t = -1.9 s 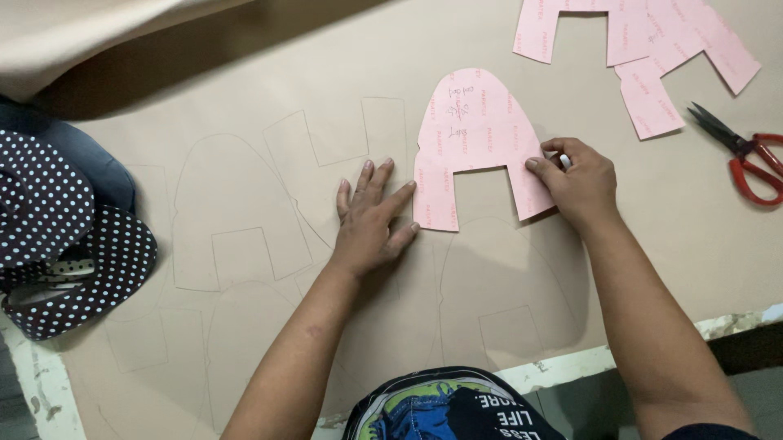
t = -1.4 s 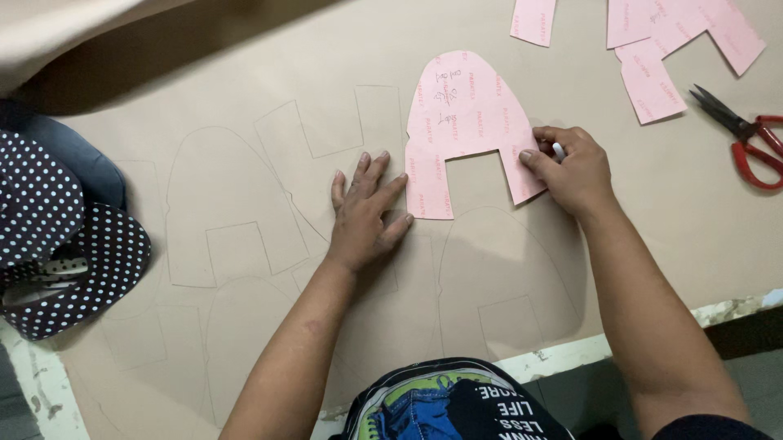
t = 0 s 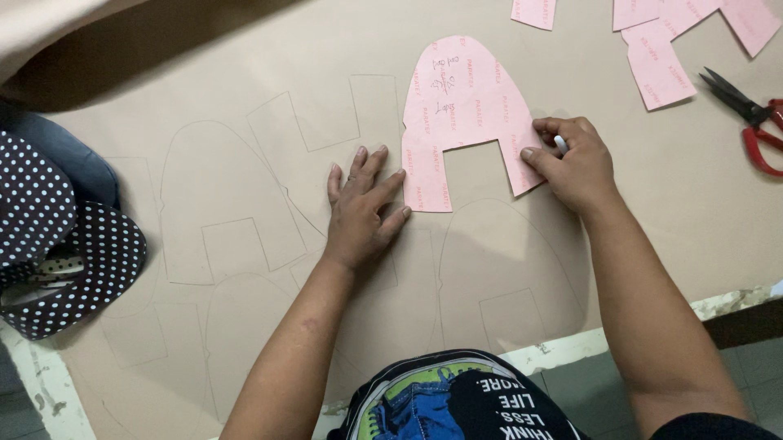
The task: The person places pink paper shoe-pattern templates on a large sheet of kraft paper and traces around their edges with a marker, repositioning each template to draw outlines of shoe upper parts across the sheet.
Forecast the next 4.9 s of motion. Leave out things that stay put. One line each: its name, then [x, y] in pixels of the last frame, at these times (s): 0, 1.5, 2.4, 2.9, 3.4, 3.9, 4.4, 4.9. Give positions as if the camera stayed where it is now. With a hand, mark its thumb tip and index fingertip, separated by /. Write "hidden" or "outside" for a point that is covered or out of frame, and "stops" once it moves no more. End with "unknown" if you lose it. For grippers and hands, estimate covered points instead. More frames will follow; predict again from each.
pink paper shoe template: [466, 112] [486, 69] [501, 44] [501, 33] [509, 30] [514, 23] stops
short black marker pen: [557, 148] [563, 82] [566, 56] [565, 42] [573, 37] [578, 27] [579, 18] [570, 20]
white marker cap: [560, 143] [566, 79] [568, 53] [566, 38] [574, 33] [579, 24] [580, 15] [571, 17]
left hand: [404, 215]/[400, 178] [448, 129]/[445, 110] [472, 86]/[470, 68] [475, 69]/[473, 53] [487, 62]/[484, 47] [494, 51]/[492, 38] [498, 40]/[496, 30] [498, 35]/[498, 24]
right hand: [524, 156]/[536, 128] [539, 90]/[547, 70] [543, 60]/[563, 58] [544, 44]/[558, 43] [552, 40]/[565, 38] [558, 29]/[569, 29] [560, 19]/[570, 18] [553, 20]/[561, 20]

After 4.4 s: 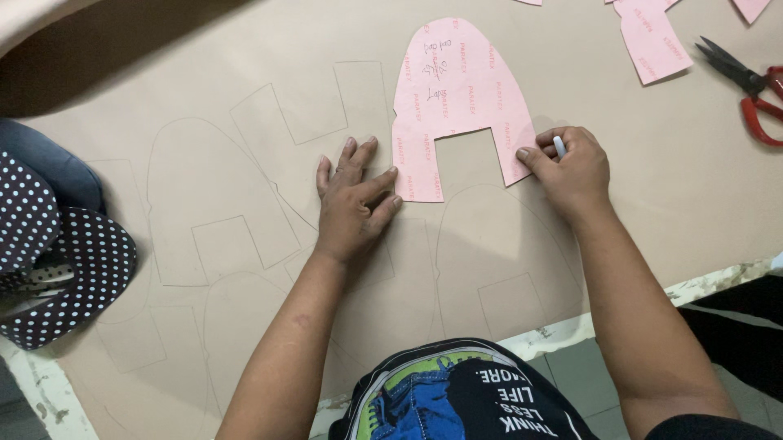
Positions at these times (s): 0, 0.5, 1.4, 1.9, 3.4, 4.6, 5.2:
pink paper shoe template: [458, 98] [459, 98] [483, 69] stops
short black marker pen: [557, 152] [542, 139] [507, 85] [381, 126] outside [561, 106] [542, 100]
white marker cap: [559, 145] [544, 134] [511, 83] [380, 121] outside [574, 106] [557, 102]
left hand: [399, 199]/[397, 176] [406, 176]/[405, 154] [492, 148]/[457, 90] [487, 133]/[460, 87] [508, 122]/[485, 35] [533, 102]/[515, 26] [531, 87]/[502, 22]
right hand: [521, 152]/[540, 147] [510, 138]/[527, 135] [486, 92]/[498, 80] [377, 135]/[380, 134] outside [557, 106]/[561, 102] [541, 102]/[542, 97]

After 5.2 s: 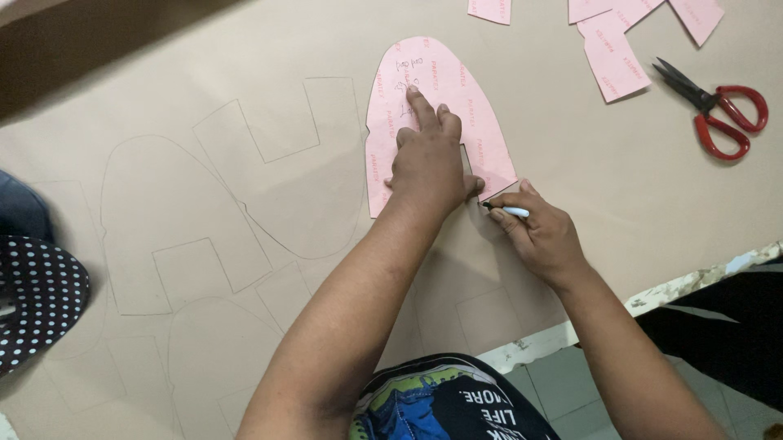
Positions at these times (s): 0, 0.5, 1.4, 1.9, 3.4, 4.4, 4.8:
short black marker pen: [497, 208] [491, 159] [443, 99] [453, 165] [419, 154] [524, 302] [463, 321]
white marker cap: [516, 211] [503, 161] [456, 99] [470, 165] [433, 151] [518, 297] [452, 318]
left hand: [482, 192]/[438, 105] [436, 137]/[444, 81] [419, 104]/[442, 61] [407, 144]/[437, 67] [414, 130]/[429, 63] outside outside
right hand: [495, 210]/[497, 203] [485, 159]/[491, 152] [437, 93]/[437, 87] [454, 167]/[451, 163] [416, 152]/[418, 148] [515, 305]/[520, 282] [453, 320]/[450, 303]

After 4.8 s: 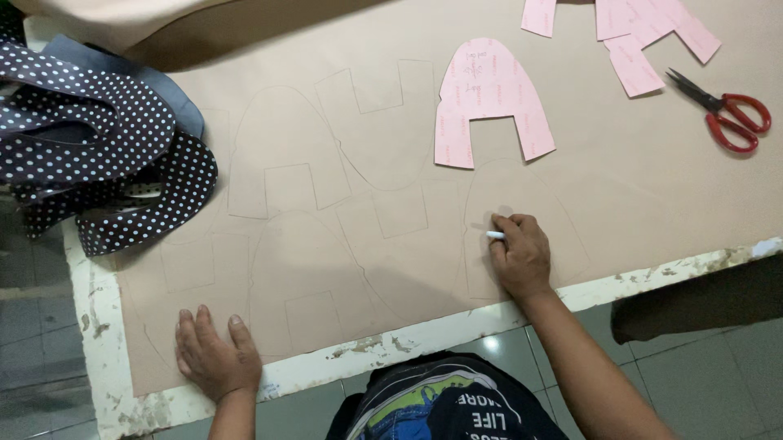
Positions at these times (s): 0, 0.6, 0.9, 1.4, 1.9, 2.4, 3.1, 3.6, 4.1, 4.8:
pink paper shoe template: [489, 95] [489, 95] [505, 96] [563, 163] [680, 179] [700, 156] [691, 242] [678, 237] [689, 235] [689, 229]
short black marker pen: [504, 237] [558, 175] [573, 150] [688, 185] outside outside outside outside outside outside
white marker cap: [495, 235] [553, 169] [568, 144] [681, 177] outside outside outside outside outside outside
left hand: [237, 310]/[198, 297] [238, 327]/[196, 311] [248, 317]/[205, 303] [291, 308]/[244, 298] [331, 316]/[287, 312] outside/[776, 277] outside outside outside outside
right hand: [496, 238]/[495, 220] [529, 166]/[561, 144] [536, 147]/[581, 120] [643, 204]/[681, 162] outside outside outside outside outside outside

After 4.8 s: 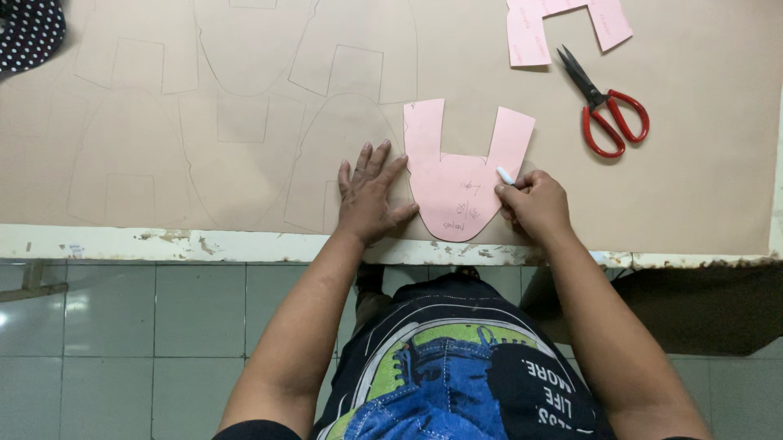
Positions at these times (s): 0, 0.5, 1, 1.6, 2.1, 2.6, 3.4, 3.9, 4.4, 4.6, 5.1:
pink paper shoe template: [462, 180] [460, 176] [462, 175] [462, 174] [463, 166] [467, 164] [464, 164] [471, 160] [475, 153] stops
short black marker pen: [515, 186] [514, 182] [516, 179] [516, 178] [518, 168] [522, 166] [518, 163] [536, 140] [554, 102] stops
white marker cap: [505, 176] [506, 172] [507, 170] [509, 171] [511, 163] [513, 162] [510, 160] [520, 137] [522, 113] stops
left hand: [422, 209]/[409, 153] [420, 207]/[406, 152] [421, 205]/[407, 151] [422, 205]/[407, 148] [426, 197]/[410, 140] [429, 197]/[412, 141] [426, 194]/[412, 141] [438, 200]/[432, 155] [452, 200]/[419, 147] stops
right hand: [499, 187]/[512, 190] [498, 183]/[510, 188] [500, 181]/[513, 186] [499, 179]/[513, 183] [502, 172]/[515, 176] [506, 169]/[518, 174] [504, 168]/[517, 174] [524, 144]/[539, 135] [528, 112]/[549, 90] stops

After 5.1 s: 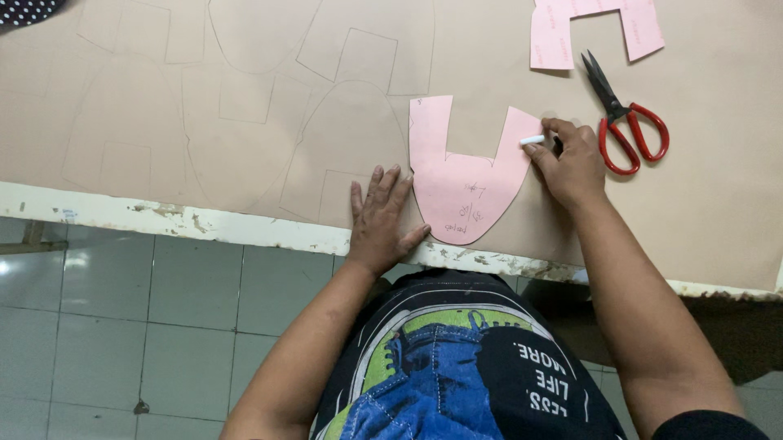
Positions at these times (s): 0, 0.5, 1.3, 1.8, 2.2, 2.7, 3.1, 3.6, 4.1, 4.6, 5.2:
pink paper shoe template: [467, 181] [461, 180] [459, 156] stops
short black marker pen: [554, 143] [549, 147] [547, 139] [437, 134] [399, 149] [486, 160] [513, 150] [490, 153] [506, 172] [558, 208] [453, 185]
white marker cap: [532, 141] [532, 141] [532, 141] [532, 141] [532, 141] [506, 151] [483, 160] [450, 172] [478, 174] [499, 210] [440, 186]
left hand: [430, 229]/[410, 176] [421, 228]/[412, 183] [422, 214]/[431, 183] [439, 219]/[435, 184] [429, 224]/[433, 206] [424, 191]/[414, 159] [431, 182]/[432, 157] [436, 149]/[453, 157] [483, 165]/[489, 166] [521, 205]/[527, 207] [424, 171]/[433, 173]
right hand: [527, 147]/[546, 122] [527, 156]/[540, 121] [529, 148]/[540, 117] [413, 139]/[424, 131] [393, 158]/[395, 152] [472, 168]/[486, 145] [494, 152]/[505, 144] [487, 166]/[485, 150] [502, 185]/[510, 173] [576, 222]/[570, 210] [462, 201]/[464, 192]

